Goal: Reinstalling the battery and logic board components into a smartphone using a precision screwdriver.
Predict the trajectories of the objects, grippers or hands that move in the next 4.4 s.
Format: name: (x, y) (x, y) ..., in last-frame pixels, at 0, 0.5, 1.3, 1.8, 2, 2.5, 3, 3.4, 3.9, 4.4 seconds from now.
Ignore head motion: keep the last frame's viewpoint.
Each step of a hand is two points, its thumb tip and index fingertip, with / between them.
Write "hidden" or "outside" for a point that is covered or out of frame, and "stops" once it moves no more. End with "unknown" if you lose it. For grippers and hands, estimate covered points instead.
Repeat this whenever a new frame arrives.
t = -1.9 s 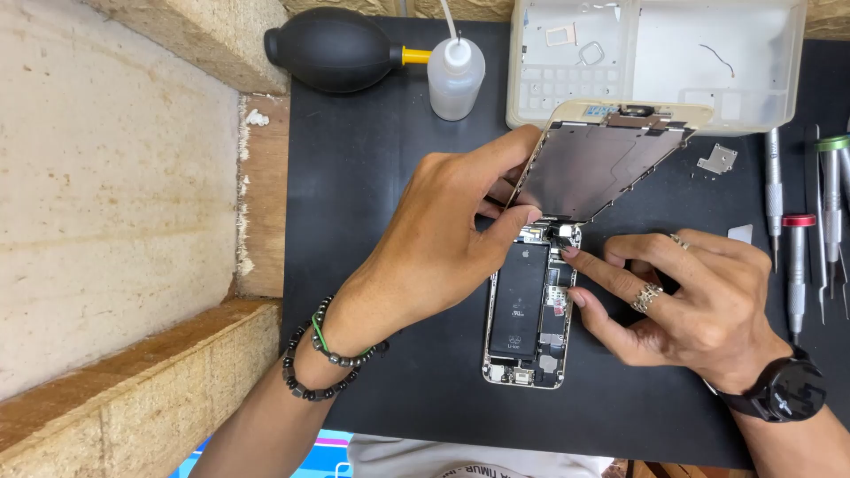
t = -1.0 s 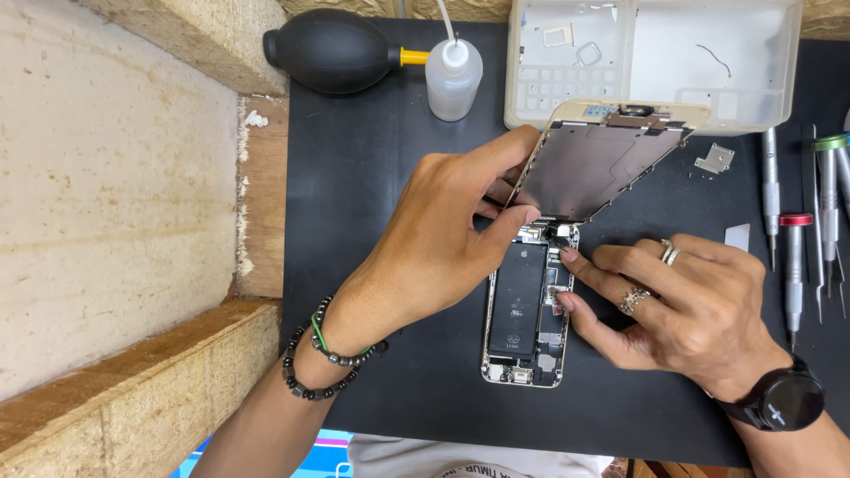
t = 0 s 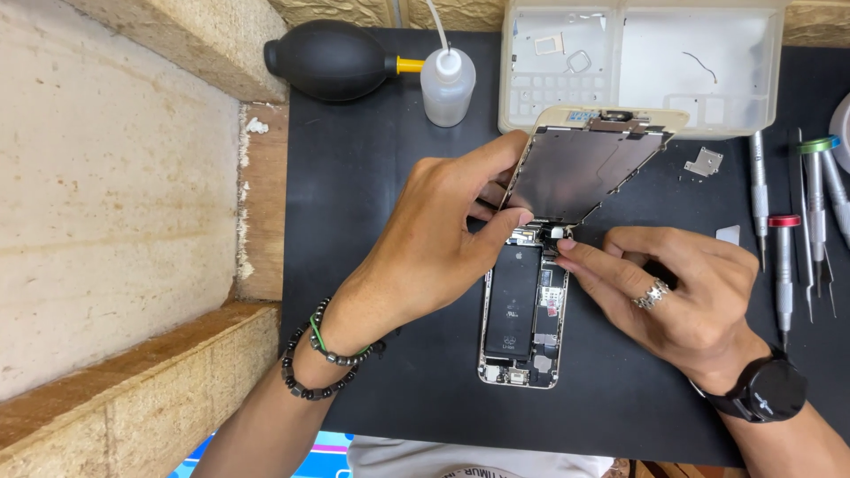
smartphone display panel: (584, 165) (589, 171) (589, 169) (588, 168) (587, 167) (587, 169) (587, 168) (588, 171) (587, 201) (588, 211)
left hand: (521, 209)/(548, 172) (519, 214)/(529, 193) (520, 214)/(523, 193) (519, 212)/(523, 194) (519, 212)/(524, 194) (520, 212)/(540, 185) (520, 214)/(523, 193) (521, 214)/(523, 193) (518, 216)/(499, 216) (523, 222)/(507, 223)
right hand: (562, 251)/(571, 244) (560, 240)/(573, 241) (563, 247)/(558, 256) (561, 274)/(552, 260) (557, 269)/(552, 254) (559, 252)/(566, 254) (562, 250)/(561, 248) (559, 254)/(570, 261) (557, 279)/(554, 262) (554, 282)/(554, 264)

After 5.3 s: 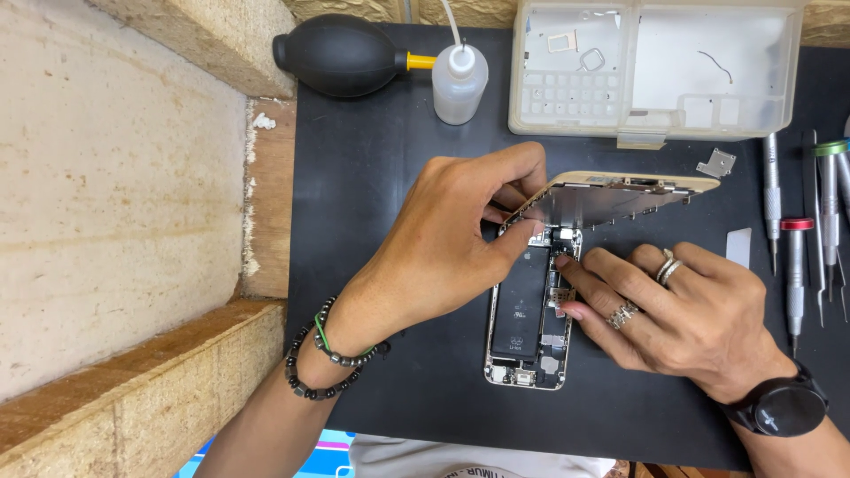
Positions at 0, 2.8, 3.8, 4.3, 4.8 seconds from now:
smartphone display panel: (600, 200) (582, 155) (593, 169) stops
left hand: (534, 220)/(516, 217) (551, 208)/(579, 152) (535, 220)/(572, 155) (516, 219)/(558, 170) (510, 217)/(543, 187)
right hand: (559, 302)/(565, 263) outside (580, 253)/(586, 254) (569, 252)/(567, 260) (560, 254)/(567, 253)

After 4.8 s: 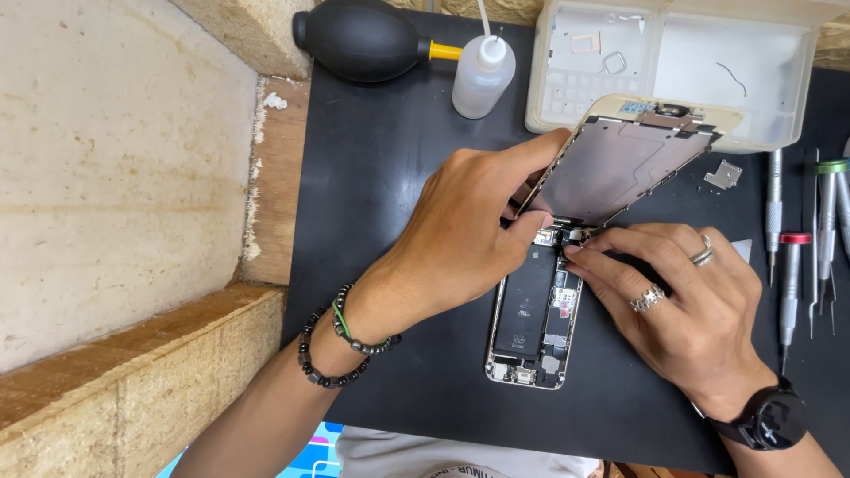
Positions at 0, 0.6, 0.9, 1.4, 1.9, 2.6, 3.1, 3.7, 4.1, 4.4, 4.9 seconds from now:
smartphone display panel: (620, 162) (628, 170) (624, 186) (623, 182) (621, 210) (626, 184) (622, 184) (619, 189) (606, 173) (604, 170) (609, 162)
left hand: (528, 212)/(566, 182) (534, 214)/(572, 181) (544, 217)/(573, 195) (536, 217)/(573, 190) (538, 222)/(568, 213) (547, 217)/(578, 190) (539, 218)/(582, 186) (548, 219)/(576, 192) (546, 218)/(595, 178) (550, 217)/(600, 167) (559, 204)/(582, 188)
right hand: (572, 253)/(581, 252) (578, 247)/(587, 254) (584, 251)/(579, 253) (580, 259)/(580, 265) (567, 287)/(571, 261) (571, 318)/(579, 258) (557, 322)/(571, 262) (610, 322)/(585, 276) (585, 299)/(619, 266) (537, 443)/(566, 330) (540, 378)/(581, 334)

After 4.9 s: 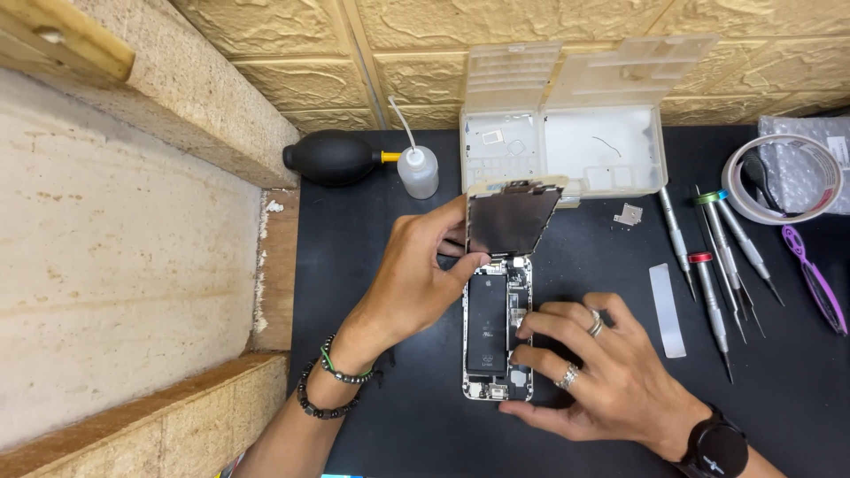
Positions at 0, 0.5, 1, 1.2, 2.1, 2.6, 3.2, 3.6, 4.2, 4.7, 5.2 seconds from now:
opened smartphone body with battery: (498, 328) (497, 295) (497, 288) stops
smartphone display panel: (511, 219) (498, 169) (498, 158) (499, 156) stops
left hand: (482, 254)/(492, 240) (487, 217)/(489, 190) (489, 216)/(469, 192) (483, 211)/(474, 181) (468, 223)/(459, 178) (458, 218)/(454, 191) (474, 214)/(472, 192) (473, 214)/(470, 193) (466, 213)/(470, 194) (463, 214)/(470, 197) (465, 214)/(471, 202)
right hand: (496, 400)/(520, 356) (497, 369)/(532, 329) (499, 364)/(537, 328) (499, 358)/(545, 329) (646, 224)/(641, 206) (655, 218)/(652, 201) (651, 218)/(656, 203) (650, 218)/(641, 198) (650, 212)/(651, 201) (651, 209)/(641, 203) (674, 213)/(641, 204)

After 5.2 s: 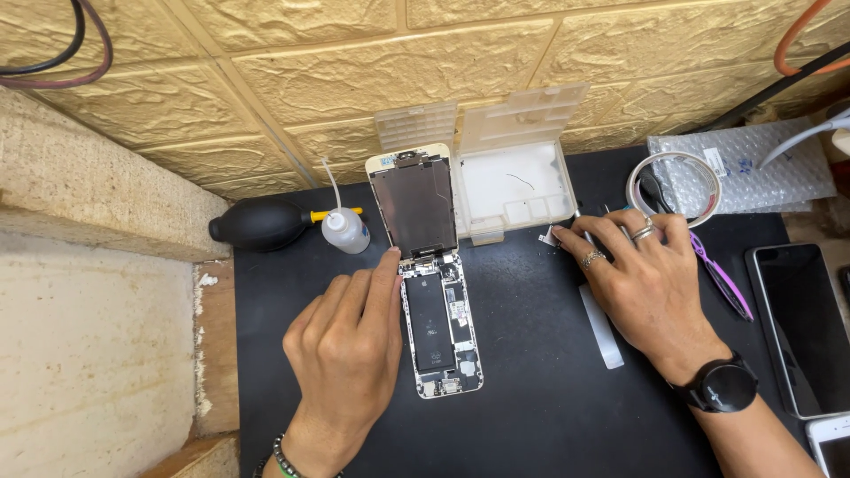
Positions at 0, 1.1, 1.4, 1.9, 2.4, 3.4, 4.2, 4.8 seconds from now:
small metal shield plate: (549, 236) (549, 238) (550, 238) (547, 233) (547, 234) (547, 233) (543, 255) (526, 290)
left hand: (389, 265)/(393, 253) (384, 269)/(396, 258) (384, 267)/(398, 258) (401, 266)/(397, 254) (394, 265)/(398, 255) (367, 266)/(393, 257) (398, 270)/(404, 272) (462, 310)/(480, 305)
right hand: (585, 233)/(556, 229) (580, 248)/(557, 230) (571, 246)/(558, 228) (562, 244)/(577, 243) (586, 249)/(556, 226) (561, 250)/(555, 222) (555, 261)/(558, 254) (541, 295)/(536, 287)

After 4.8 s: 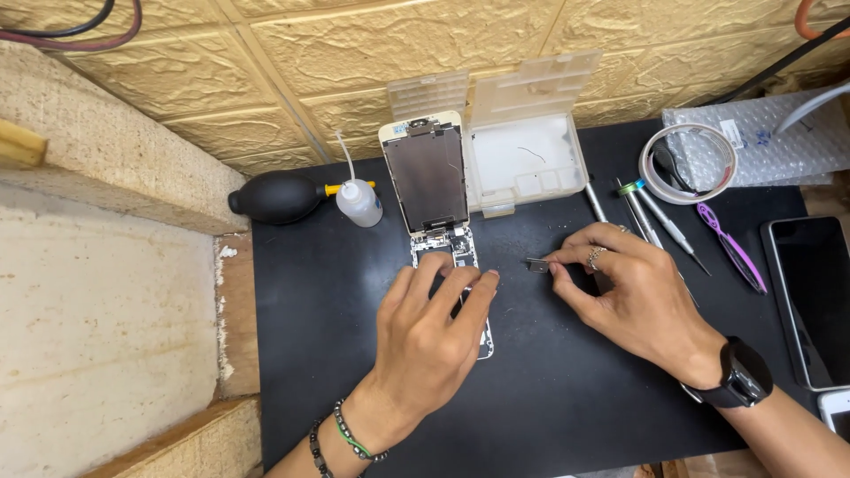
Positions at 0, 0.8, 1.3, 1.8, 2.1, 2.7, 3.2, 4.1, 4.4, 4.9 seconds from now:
small metal shield plate: (538, 264) (533, 266) (533, 266) (528, 266) (526, 272) (480, 213) (469, 231) (438, 237) (444, 237) (458, 252)
left hand: (475, 280)/(492, 276) (449, 280)/(484, 276) (452, 258)/(449, 253) (399, 242)/(390, 215) (389, 242)/(402, 230) (411, 283)/(448, 244) (417, 286)/(448, 240) (427, 241)/(431, 234) (427, 239)/(438, 232) (435, 247)/(452, 245)
right hand: (553, 269)/(548, 261) (558, 243)/(557, 238) (547, 273)/(546, 242) (535, 277)/(531, 260) (536, 279)/(528, 275) (493, 211)/(488, 207) (481, 231)/(476, 221) (494, 237)/(499, 226) (470, 254)/(483, 231) (462, 267)/(473, 248)

